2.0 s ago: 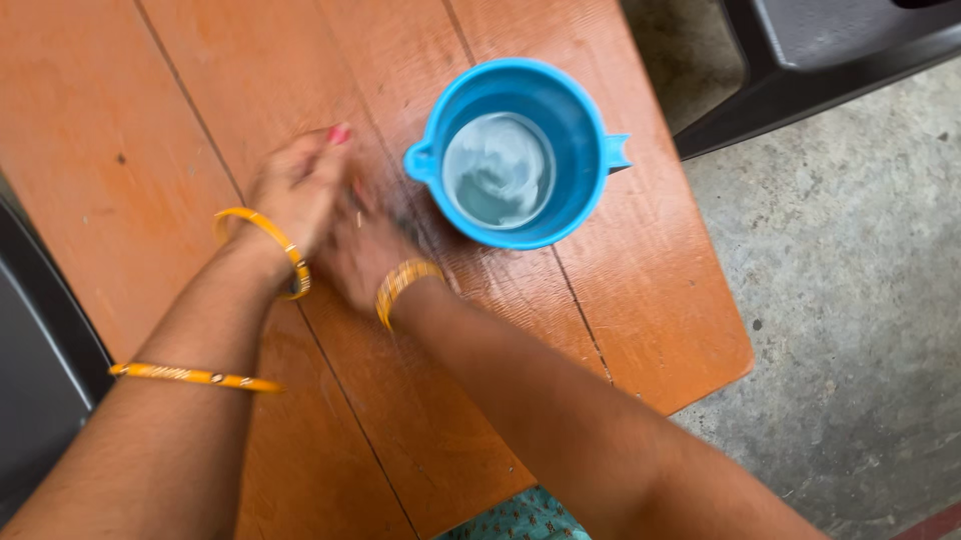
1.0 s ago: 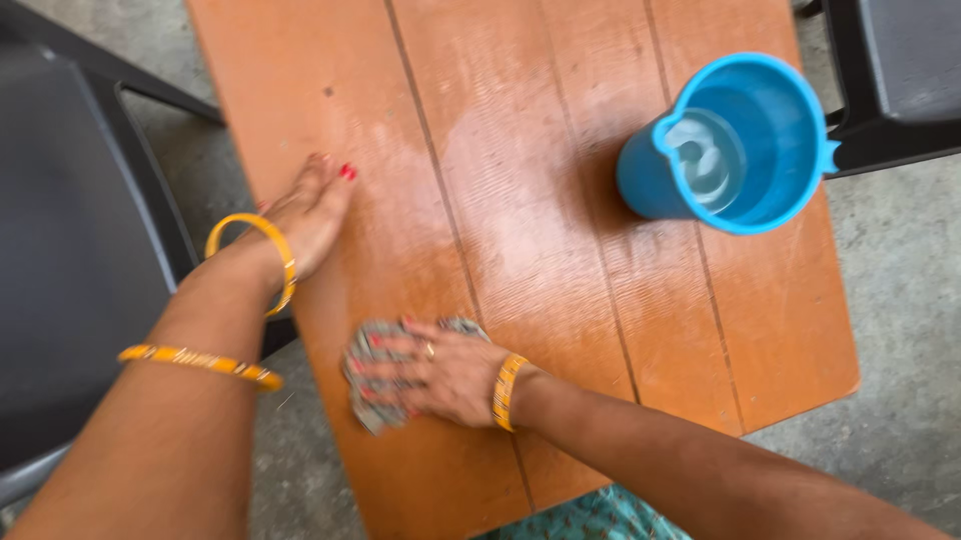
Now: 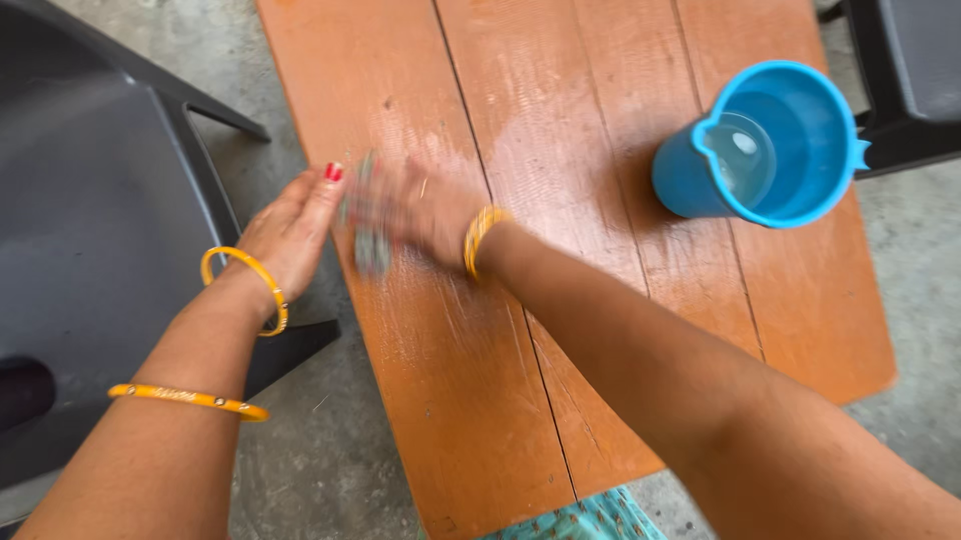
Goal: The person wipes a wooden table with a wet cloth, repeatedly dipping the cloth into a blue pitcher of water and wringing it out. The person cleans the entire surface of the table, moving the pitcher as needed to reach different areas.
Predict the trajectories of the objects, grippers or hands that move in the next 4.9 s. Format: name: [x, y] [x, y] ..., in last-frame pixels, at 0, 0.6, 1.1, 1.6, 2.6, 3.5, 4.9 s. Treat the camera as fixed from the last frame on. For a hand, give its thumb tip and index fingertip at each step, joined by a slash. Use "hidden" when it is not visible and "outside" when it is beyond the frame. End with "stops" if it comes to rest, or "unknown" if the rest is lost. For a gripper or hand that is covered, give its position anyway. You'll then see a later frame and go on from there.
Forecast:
grey wiping cloth: [372, 219] [447, 257] [379, 323] [289, 67] [318, 129] outside outside
left hand: [332, 177]/[312, 176] [341, 188]/[316, 179] [314, 169]/[298, 173] [205, 52]/[203, 45] outside outside outside
right hand: [400, 243]/[349, 217] [470, 277]/[428, 252] [399, 358]/[347, 355] [284, 122]/[247, 60] [287, 145]/[312, 91] outside outside

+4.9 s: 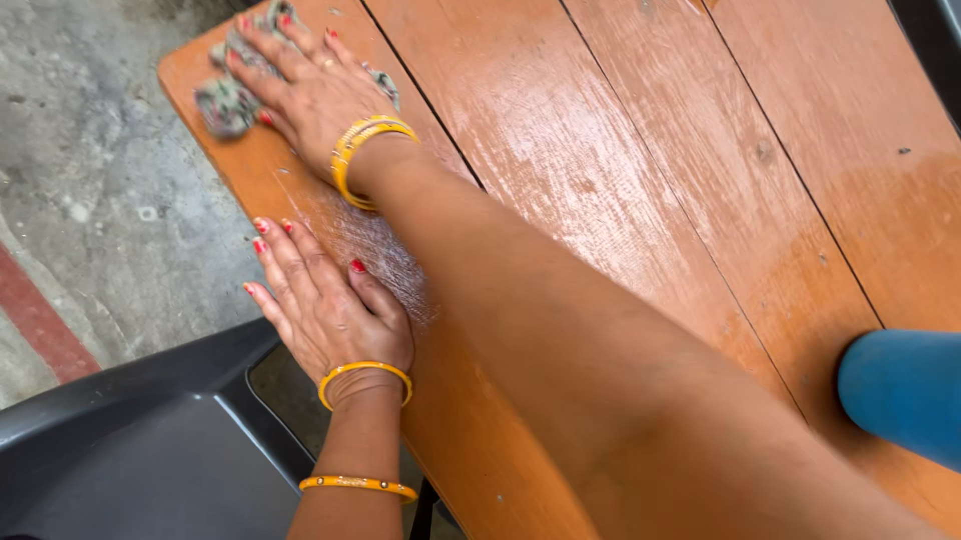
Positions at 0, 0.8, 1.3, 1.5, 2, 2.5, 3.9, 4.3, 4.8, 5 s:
grey wiping cloth: [258, 72] [230, 93] [285, 83] [309, 79] [344, 120] [526, 213] [660, 208] [516, 64] [591, 92] [436, 54]
left hand: [361, 277]/[286, 222] [380, 271]/[300, 219] [372, 263]/[289, 211] [371, 258]/[294, 200] [391, 250]/[330, 183] [392, 190]/[318, 145] [412, 165]/[359, 129] [409, 161]/[355, 125] [410, 160]/[357, 124] [419, 158]/[366, 120]
right hand: [262, 115]/[222, 55] [232, 134]/[206, 76] [412, 10]/outside [341, 108]/[317, 53] [370, 157]/[330, 105] [528, 260]/[517, 193] [627, 233]/[675, 169] [471, 102]/[514, 29] [531, 125]/[578, 61] [446, 90]/[427, 30]

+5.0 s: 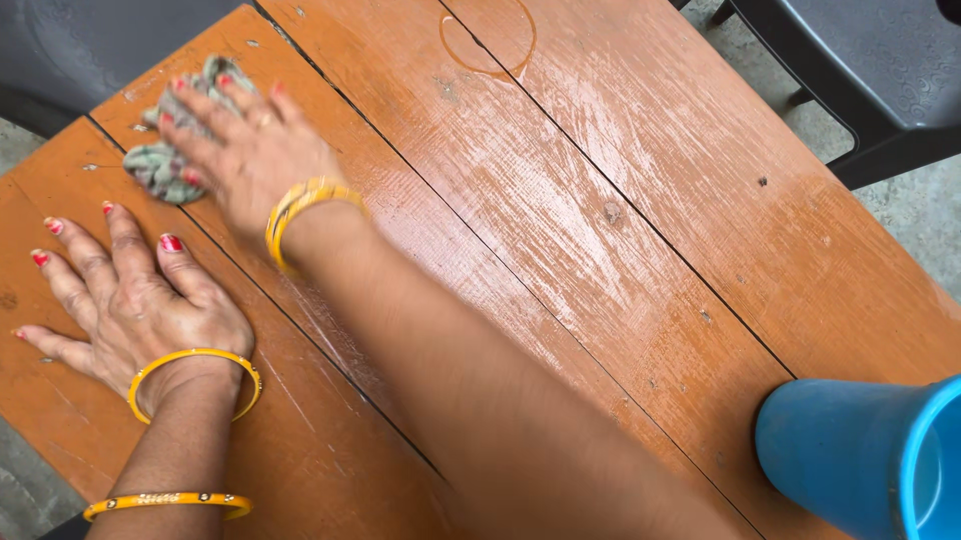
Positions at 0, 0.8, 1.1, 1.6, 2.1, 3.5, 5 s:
grey wiping cloth: [188, 132] [278, 93] [425, 254] [535, 191] [545, 201] [308, 534] outside
left hand: [172, 245]/[115, 208] [169, 255]/[119, 221] [160, 256]/[108, 223] [146, 248]/[129, 240] [228, 268]/[191, 216] [245, 524]/[217, 455] outside
right hand: [205, 168]/[178, 108] [286, 112]/[286, 46] [388, 283]/[402, 212] [514, 221]/[527, 149] [530, 241]/[547, 182] outside outside

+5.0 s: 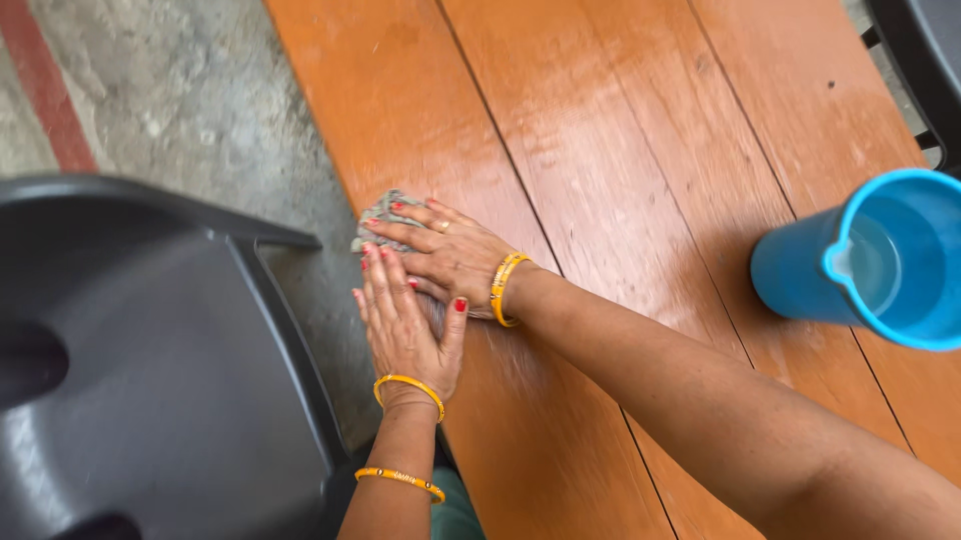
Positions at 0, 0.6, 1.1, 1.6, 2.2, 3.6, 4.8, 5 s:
grey wiping cloth: [393, 228] [512, 419] [617, 538] [689, 473] [842, 418] outside [900, 175] [882, 119]
blue plastic pitcher: [874, 262] [874, 262] [874, 262] [874, 262] [874, 262] [874, 262] [820, 116] [809, 131]
left hand: [464, 293]/[384, 243] [567, 539]/[496, 444] outside outside/[668, 528] [788, 490]/[690, 431] outside/[923, 367] [946, 112]/[839, 156] [905, 114]/[842, 152]
right hand: [413, 290]/[375, 250] [517, 500]/[494, 437] [656, 505]/[629, 463] [674, 539]/[644, 486] [825, 474]/[814, 416] outside [918, 212]/[880, 183] [896, 158]/[860, 124]

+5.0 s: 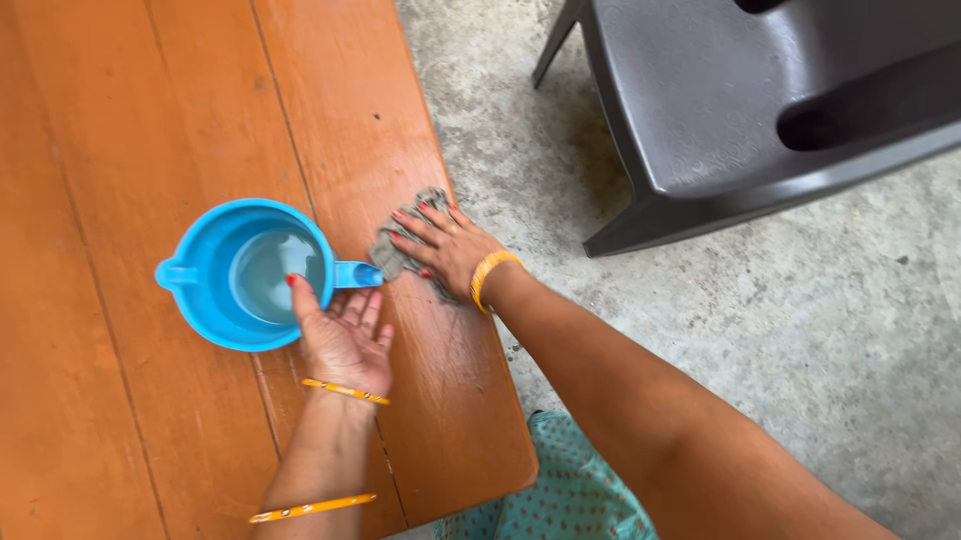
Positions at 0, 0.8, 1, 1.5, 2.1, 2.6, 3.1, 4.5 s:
grey wiping cloth: [416, 240] [358, 90] [360, 187] [294, 169] [350, 269] [254, 32] outside [293, 6]
blue plastic pitcher: [258, 274] [281, 353] [282, 337] [258, 300] [216, 258] [211, 321] [226, 360] [226, 360]
left hand: [292, 281]/[348, 279] [331, 359]/[340, 338] [338, 349]/[332, 332] [302, 287]/[305, 272] [236, 228]/[252, 219] [207, 256]/[218, 256] [363, 50]/[313, 72] [295, 70]/[143, 78]
right hand: [425, 280]/[393, 244] [371, 118]/[341, 87] [390, 219]/[347, 195] [331, 188]/[296, 175] [387, 271]/[338, 280] [300, 76]/[242, 47] [207, 21]/outside [299, 48]/outside

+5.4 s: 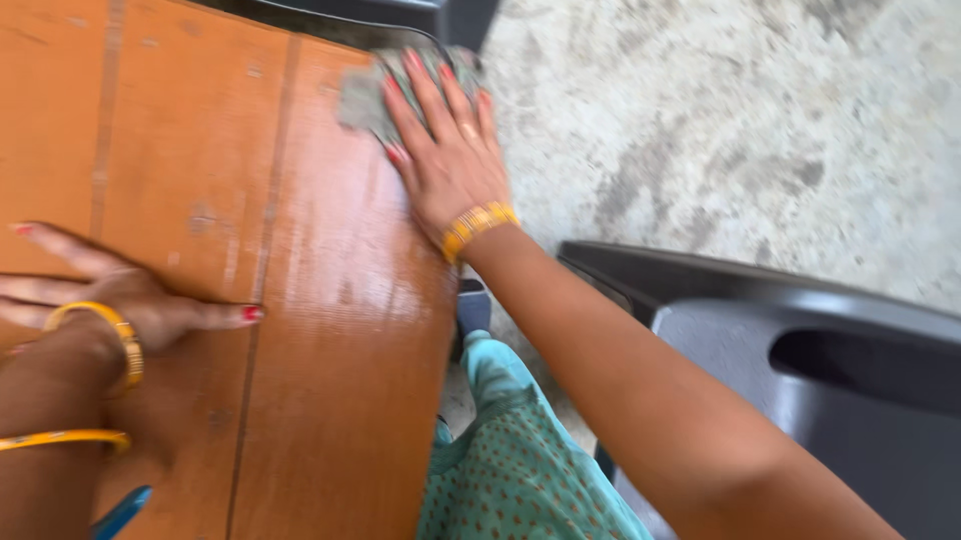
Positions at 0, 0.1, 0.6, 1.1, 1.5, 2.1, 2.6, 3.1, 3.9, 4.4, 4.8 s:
grey wiping cloth: [402, 93] [393, 97] [337, 386] [307, 428] [294, 194] [394, 293] [436, 241] [417, 509] outside outside outside
left hand: [250, 309]/[14, 236] [246, 311]/[13, 230] [176, 317]/[253, 208] [192, 304]/[246, 217] [195, 282]/[219, 204] [335, 394]/[236, 234] [331, 402]/[241, 246] [389, 522]/[379, 461] outside outside outside
right hand: [393, 175]/[387, 108] [378, 170]/[377, 98] [369, 418]/[321, 384] [336, 483]/[292, 445] [322, 253]/[279, 205] [391, 326]/[411, 265] [418, 278]/[465, 232] outside/[445, 495] outside outside outside

